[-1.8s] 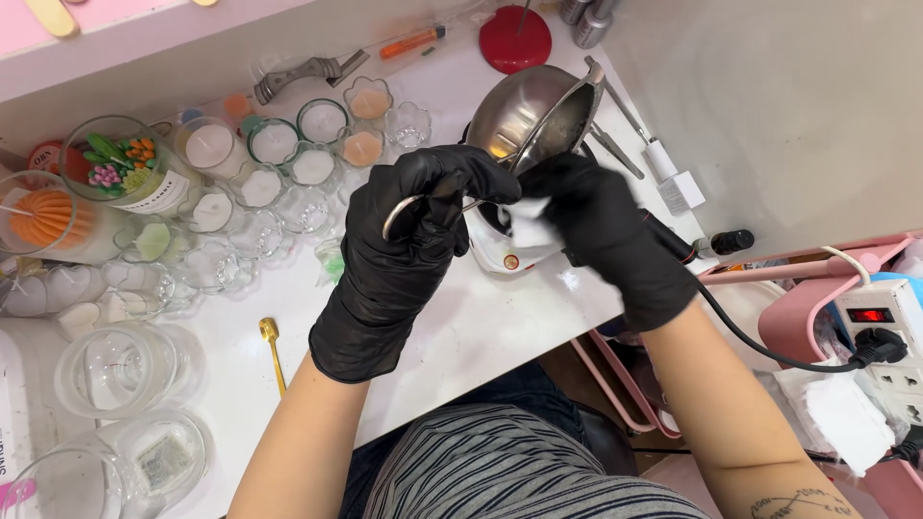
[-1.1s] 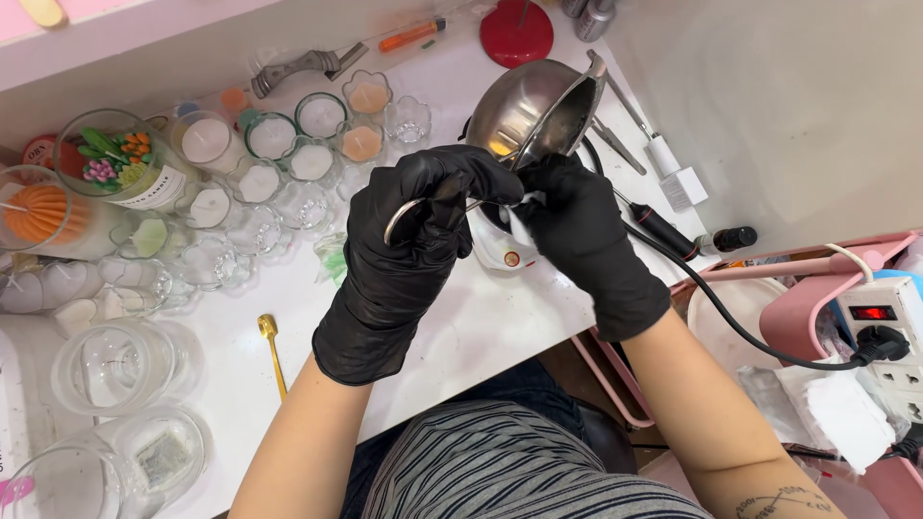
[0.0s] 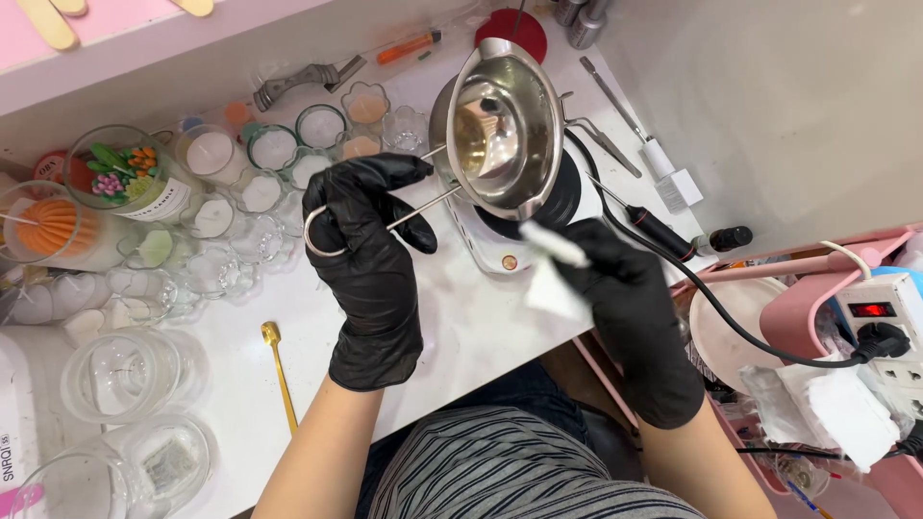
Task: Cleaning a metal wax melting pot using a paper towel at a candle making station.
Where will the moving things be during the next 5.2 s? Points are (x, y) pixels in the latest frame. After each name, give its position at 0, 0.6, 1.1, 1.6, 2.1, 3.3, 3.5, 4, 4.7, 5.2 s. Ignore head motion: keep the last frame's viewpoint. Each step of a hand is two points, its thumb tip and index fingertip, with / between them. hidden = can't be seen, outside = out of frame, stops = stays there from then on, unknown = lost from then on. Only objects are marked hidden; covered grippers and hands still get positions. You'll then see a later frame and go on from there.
stainless steel melting pot: (500, 133) (499, 201) (518, 219) (542, 140) (534, 152) (523, 130) (524, 131) (565, 136) (561, 134) (553, 133)
folded white paper towel: (554, 271) (598, 271) (641, 270) (756, 237) (709, 248) (591, 190) (610, 188) (610, 211) (611, 205) (602, 128)
left hand: (339, 185)/(380, 175) (324, 129)/(375, 166) outside/(547, 24) (339, 162)/(402, 150) (453, 273)/(452, 252) (469, 277)/(456, 219) (502, 299)/(473, 239) (520, 291)/(490, 242) (529, 289)/(493, 243) (531, 288)/(494, 243)
right hand: (561, 269)/(557, 244) (605, 265)/(610, 222) (648, 267)/(654, 236) (758, 243)/(778, 218) (716, 249)/(735, 224) (609, 206)/(614, 164) (637, 208)/(641, 164) (631, 229)/(637, 191) (633, 223)/(632, 182) (624, 145)/(619, 110)

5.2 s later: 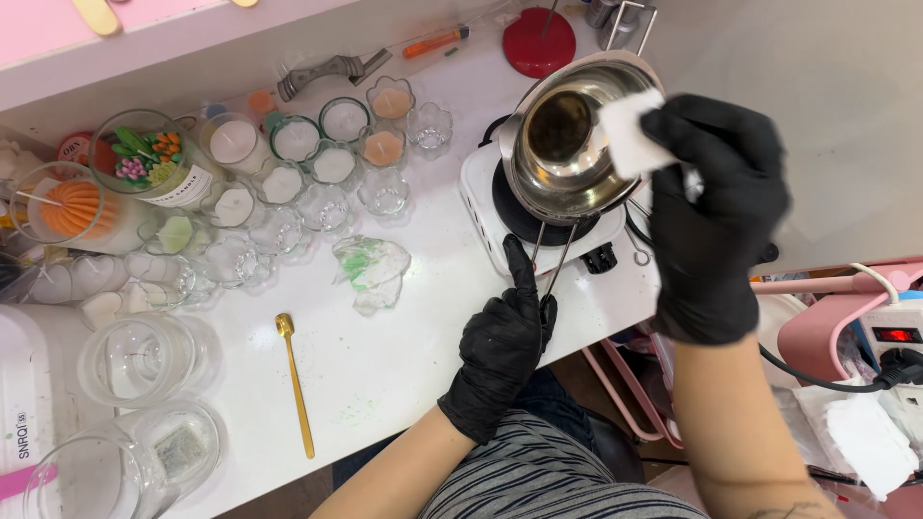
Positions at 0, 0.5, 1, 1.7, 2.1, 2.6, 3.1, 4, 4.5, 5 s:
stainless steel melting pot: (580, 137) (586, 137) (577, 113) (575, 117) (586, 127) (566, 134) (581, 137) (584, 140) (583, 154) (589, 156)
folded white paper towel: (635, 134) (549, 172) (543, 164) (536, 162) (543, 168) (533, 194) (530, 184) (582, 195) (829, 153) (603, 315)
left hand: (546, 293)/(513, 245) (549, 299)/(512, 252) (429, 326)/(451, 307) (498, 307)/(506, 314) (499, 309)/(493, 297) (497, 311)/(500, 301) (496, 310)/(497, 300) (496, 313)/(490, 302) (535, 339)/(547, 330) (574, 340)/(581, 329)
right hand: (655, 153)/(655, 117) (567, 188)/(556, 171) (557, 174)/(552, 170) (580, 174)/(569, 170) (566, 165)/(547, 159) (566, 185)/(555, 173) (560, 194)/(535, 167) (607, 211)/(587, 174) (832, 203)/(834, 188) (630, 318)/(637, 287)

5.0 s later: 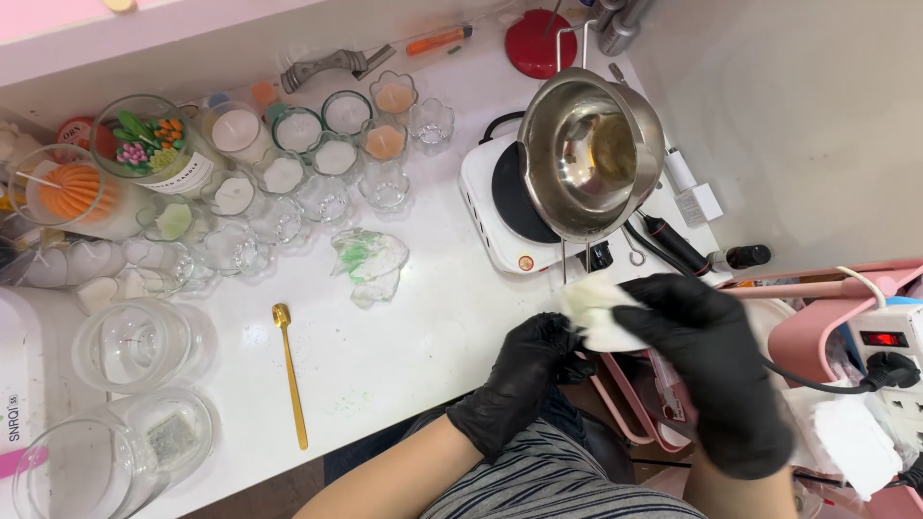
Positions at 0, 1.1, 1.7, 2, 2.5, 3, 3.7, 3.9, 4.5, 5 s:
stainless steel melting pot: (591, 154) (561, 142) (555, 127) (556, 124) (544, 127) (550, 118) (550, 126) (565, 143) (566, 134) (569, 144)
folded white paper towel: (603, 313) (617, 263) (662, 222) (663, 194) (595, 191) (532, 188) (586, 166) (704, 159) (625, 316) (586, 309)
left hand: (572, 338)/(579, 326) (457, 89)/(504, 32) (487, 121)/(469, 99) (516, 143)/(505, 128) (523, 155)/(505, 144) (520, 161)/(516, 151) (502, 176)/(502, 155) (483, 191)/(494, 176) (476, 216)/(494, 204) (497, 235)/(506, 210)
right hand: (630, 316)/(637, 286) (648, 251)/(629, 245) (683, 217)/(673, 180) (683, 197)/(692, 170) (565, 142)/(556, 127) (539, 183)/(542, 156) (599, 162)/(596, 135) (714, 175)/(733, 142) (640, 252)/(599, 270) (587, 260)/(580, 258)

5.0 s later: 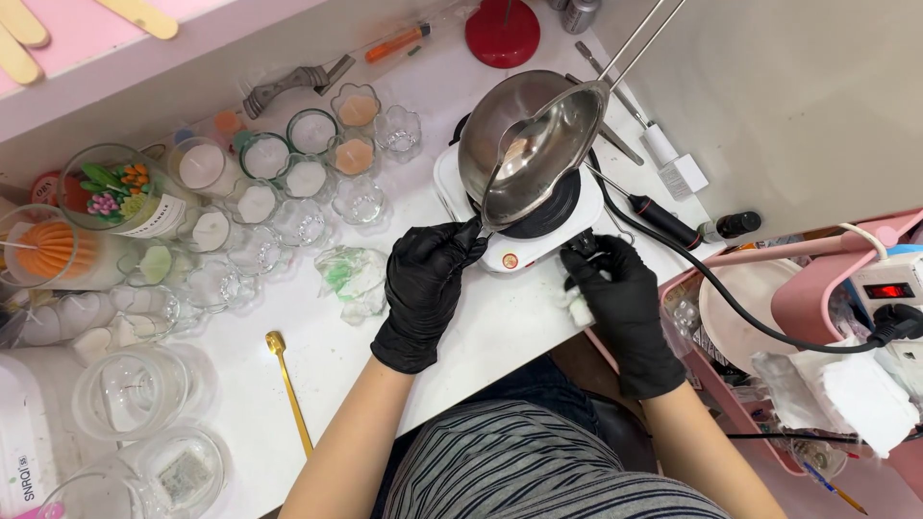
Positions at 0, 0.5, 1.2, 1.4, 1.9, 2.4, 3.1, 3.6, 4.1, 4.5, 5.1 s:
stainless steel melting pot: (532, 147) (534, 150) (529, 152) (530, 153) (529, 153) (533, 143) (525, 150) (515, 155) (526, 151) (530, 144) (528, 137)
folded white paper towel: (578, 304) (587, 301) (654, 256) (648, 258) (635, 260) (613, 275) (701, 151) (542, 129) (602, 121) (532, 169) (530, 197)
left hand: (475, 245)/(478, 222) (477, 246)/(481, 229) (474, 250)/(478, 236) (477, 251)/(478, 242) (455, 219)/(479, 185) (466, 213)/(497, 171) (474, 197)/(494, 162) (457, 160)/(464, 142) (468, 128)/(475, 110) (479, 132)/(490, 110) (479, 148)/(486, 142)
right hand: (573, 255)/(568, 253) (579, 256)/(589, 250) (651, 262)/(653, 213) (657, 268)/(659, 223) (668, 258)/(648, 209) (630, 272)/(615, 242) (697, 184)/(715, 192) (551, 140)/(546, 132) (651, 119)/(630, 87) (563, 177)/(532, 154) (526, 178)/(520, 176)

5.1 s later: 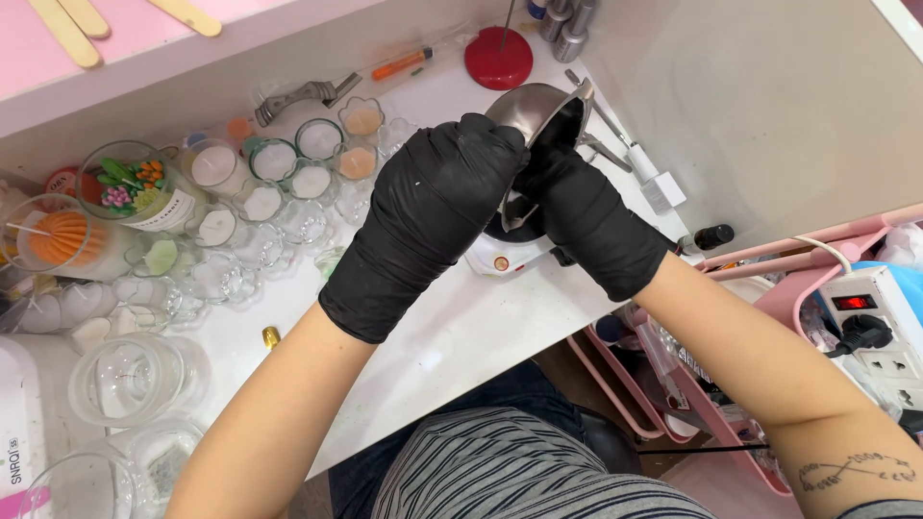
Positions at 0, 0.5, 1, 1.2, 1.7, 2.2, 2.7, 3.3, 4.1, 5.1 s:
stainless steel melting pot: (534, 144) (535, 144) (538, 158) (534, 155) (531, 161) (532, 142) (531, 144) (536, 139) (515, 156) (528, 163)
folded white paper towel: (529, 204) (527, 226) (563, 146) (544, 168) (596, 147) hidden hidden (544, 188) (618, 105) (527, 153)
left hand: (488, 153)/(495, 148) (489, 163)/(503, 143) (488, 161)/(499, 145) (479, 163)/(498, 142) (480, 174)/(500, 151) (514, 174)/(515, 173) (516, 183)/(522, 168) (508, 174)/(527, 146) (450, 197)/(469, 172) (456, 252)/(465, 234)
right hand: (526, 187)/(520, 186) (531, 211)/(518, 197) (576, 149)/(577, 130) (565, 172)/(546, 154) (592, 161)/(586, 135) (557, 220)/(540, 197) (575, 168)/(555, 149) (553, 171)/(552, 161) (637, 110)/(630, 97) (552, 174)/(530, 146)

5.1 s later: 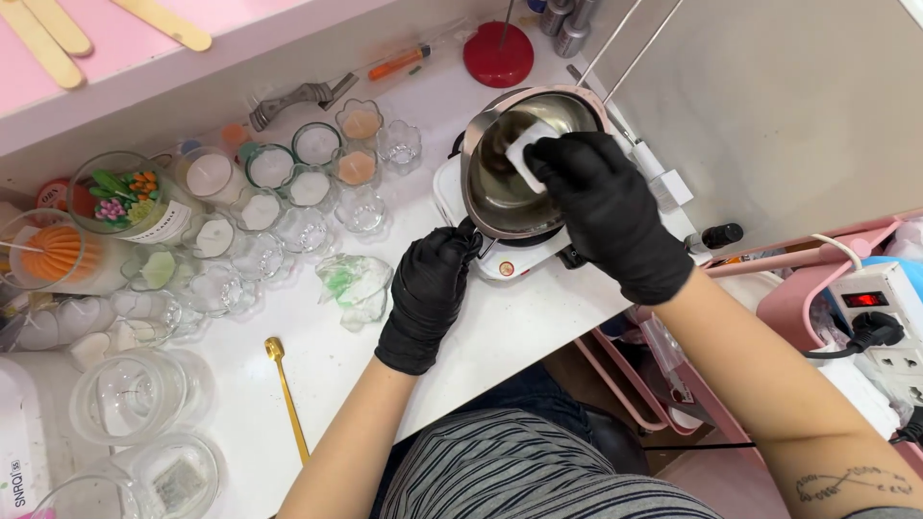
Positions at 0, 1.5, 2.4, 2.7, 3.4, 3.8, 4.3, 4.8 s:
stainless steel melting pot: (531, 161) (548, 155) (535, 160) (531, 157) (537, 157) (529, 151) (534, 159) (536, 158)
folded white paper towel: (531, 153) (528, 222) (600, 211) (596, 240) (587, 228) (510, 260) (508, 185) (504, 220)
left hand: (459, 253)/(468, 236) (483, 268)/(490, 243) (471, 260)/(481, 222) (473, 255)/(485, 222) (479, 249)/(487, 223) (477, 253)/(481, 226) (474, 258)/(482, 231) (476, 261)/(480, 232)
right hand: (556, 173)/(534, 145) (553, 248)/(530, 214) (629, 225)/(609, 193) (605, 247)/(603, 221) (609, 239)/(589, 203) (543, 283)/(526, 240) (524, 197)/(521, 182) (524, 218)/(504, 198)

